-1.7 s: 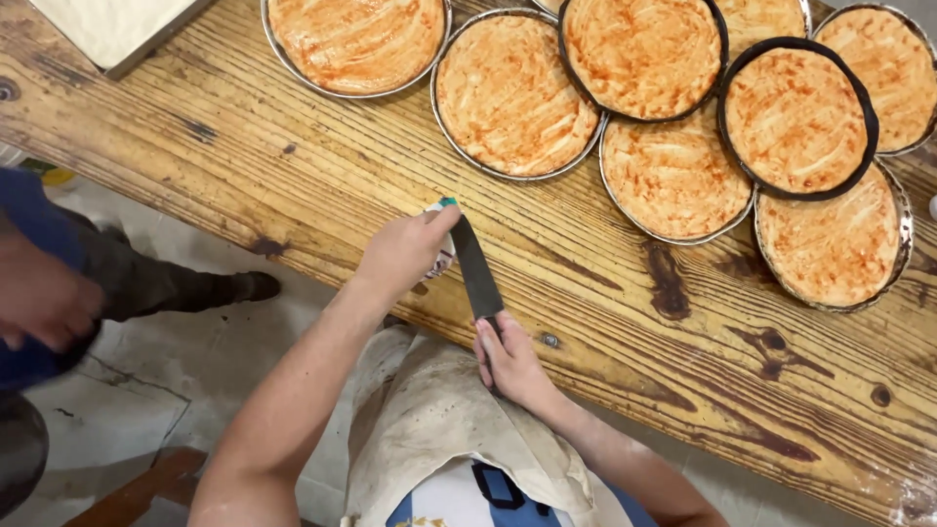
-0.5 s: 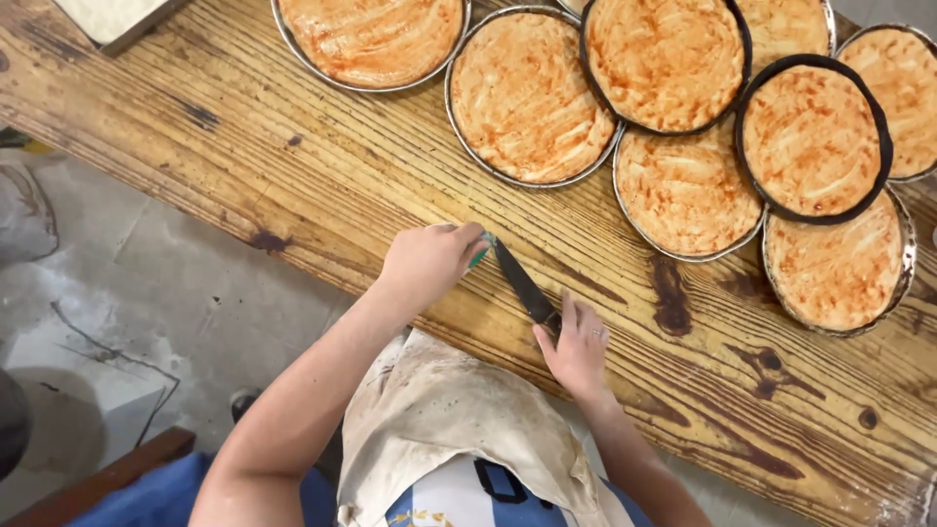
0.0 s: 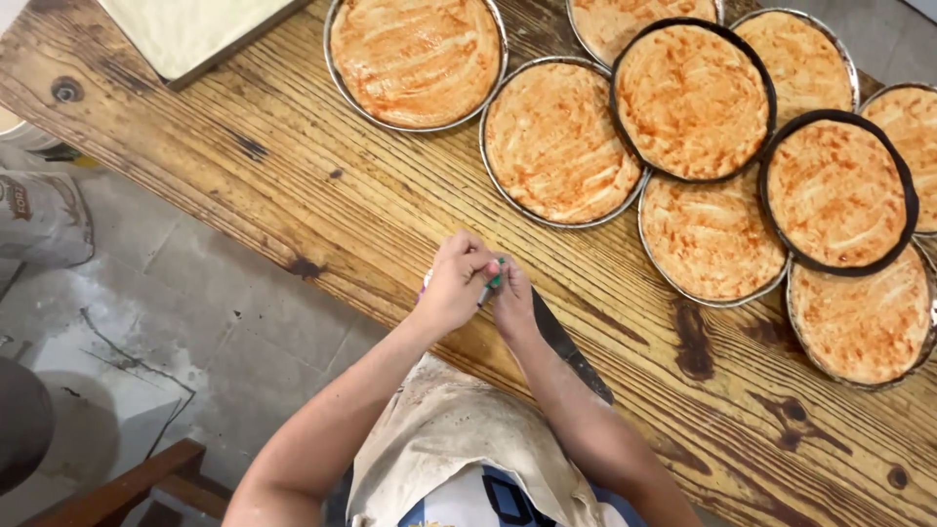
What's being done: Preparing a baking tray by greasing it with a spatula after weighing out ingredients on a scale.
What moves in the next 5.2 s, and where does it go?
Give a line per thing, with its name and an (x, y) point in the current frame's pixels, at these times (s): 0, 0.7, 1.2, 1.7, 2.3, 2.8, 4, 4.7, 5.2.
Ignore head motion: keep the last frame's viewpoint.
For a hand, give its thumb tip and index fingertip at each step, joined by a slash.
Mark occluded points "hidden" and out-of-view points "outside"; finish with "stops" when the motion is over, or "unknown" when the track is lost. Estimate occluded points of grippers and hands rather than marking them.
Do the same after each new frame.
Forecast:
white, purple and teal plastic packet: (489, 283) (463, 276) (493, 253) (376, 341) outside outside outside outside outside
left hand: (500, 266)/(491, 278) (440, 239)/(445, 272) (492, 248)/(483, 255) (345, 345)/(337, 338) outside outside outside outside outside
right hand: (498, 262)/(474, 264) (492, 235)/(472, 250) (451, 288)/(471, 263) (397, 301)/(411, 306) (124, 493)/(125, 490) outside outside outside outside

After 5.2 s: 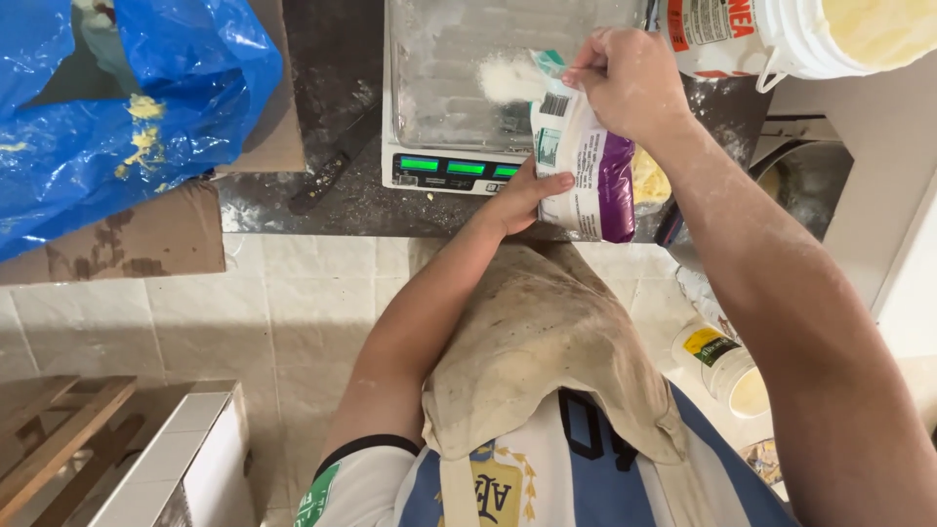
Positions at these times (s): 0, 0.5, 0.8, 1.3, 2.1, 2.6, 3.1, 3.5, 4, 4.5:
white, purple and teal plastic packet: (583, 161) (586, 165) (587, 164) (600, 160) (608, 158) (617, 160) (622, 160) (621, 160) (631, 154) (624, 166)
left hand: (571, 180)/(570, 150) (570, 174)/(589, 151) (573, 173)/(586, 149) (592, 181)/(600, 148) (596, 170)/(606, 145) (609, 179)/(618, 149) (609, 167)/(626, 156) (611, 161)/(628, 160) (625, 184)/(625, 131) (616, 168)/(626, 142)
right hand: (568, 73)/(577, 80) (567, 64)/(571, 71) (567, 74)/(574, 80) (602, 67)/(606, 76) (592, 59)/(599, 72) (622, 61)/(630, 74) (609, 59)/(620, 72) (605, 65)/(615, 76) (659, 67)/(661, 76) (630, 68)/(628, 82)

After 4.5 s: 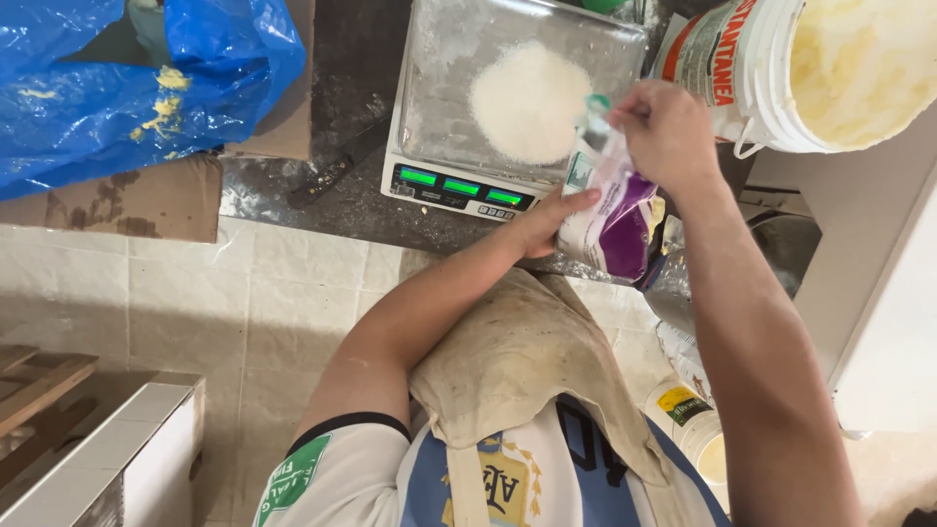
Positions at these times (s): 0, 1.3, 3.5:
white, purple and teal plastic packet: (608, 201) (635, 242) outside
left hand: (600, 201)/(613, 181) (612, 271)/(626, 192) outside
right hand: (621, 113)/(618, 125) (706, 235)/(695, 247) outside

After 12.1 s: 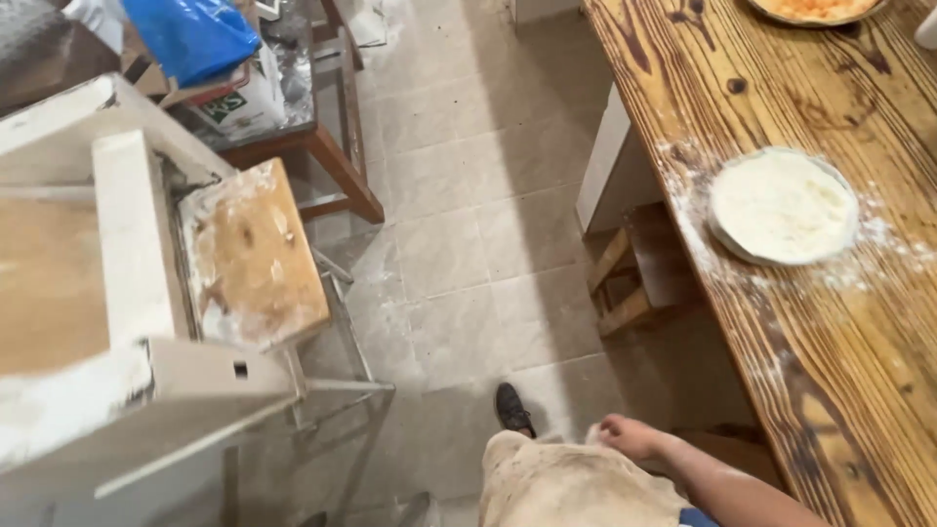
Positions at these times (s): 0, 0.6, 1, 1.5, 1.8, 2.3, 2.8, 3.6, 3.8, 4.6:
left hand: (458, 485)/(459, 478) (394, 245)/(393, 255) unknown
right hand: (599, 441)/(597, 437) (591, 274)/(592, 279) (546, 118)/(544, 123) (504, 51)/(506, 60) (489, 6)/(496, 18) outside outside outside outside outside

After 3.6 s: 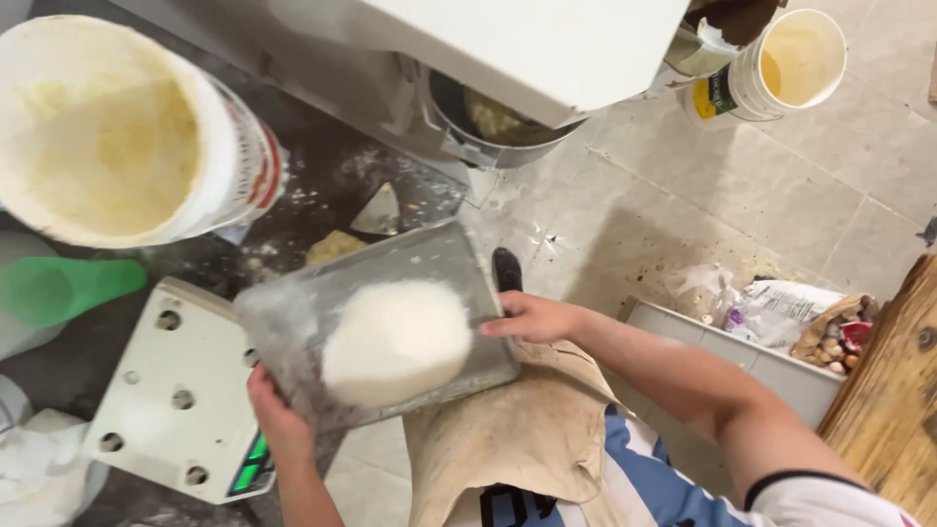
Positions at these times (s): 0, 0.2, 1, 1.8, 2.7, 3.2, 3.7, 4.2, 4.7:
rectangular metal scale tray: (378, 325) (491, 282) (614, 131) (616, 153) (569, 270) (403, 361) (281, 404) (276, 387) (251, 373)
metal spatula with dark blue handle: (382, 215) (382, 215) (382, 215) (382, 215) (382, 215) (382, 215) (382, 215) (397, 225) (439, 287)
left hand: (276, 381)/(268, 359) (382, 305)/(384, 279) (494, 353)/(478, 354) (490, 341)/(486, 337) (472, 288)/(482, 279) (351, 459)/(379, 430) outside/(274, 475) outside/(302, 490) (263, 514)/(281, 478)
right hand: (483, 330)/(463, 325) (588, 306)/(580, 304) (630, 146)/(624, 150) (654, 190)/(654, 194) (667, 257)/(663, 257) (559, 293)/(534, 281) (460, 263)/(461, 239) (419, 255)/(422, 229) (452, 317)/(452, 294)

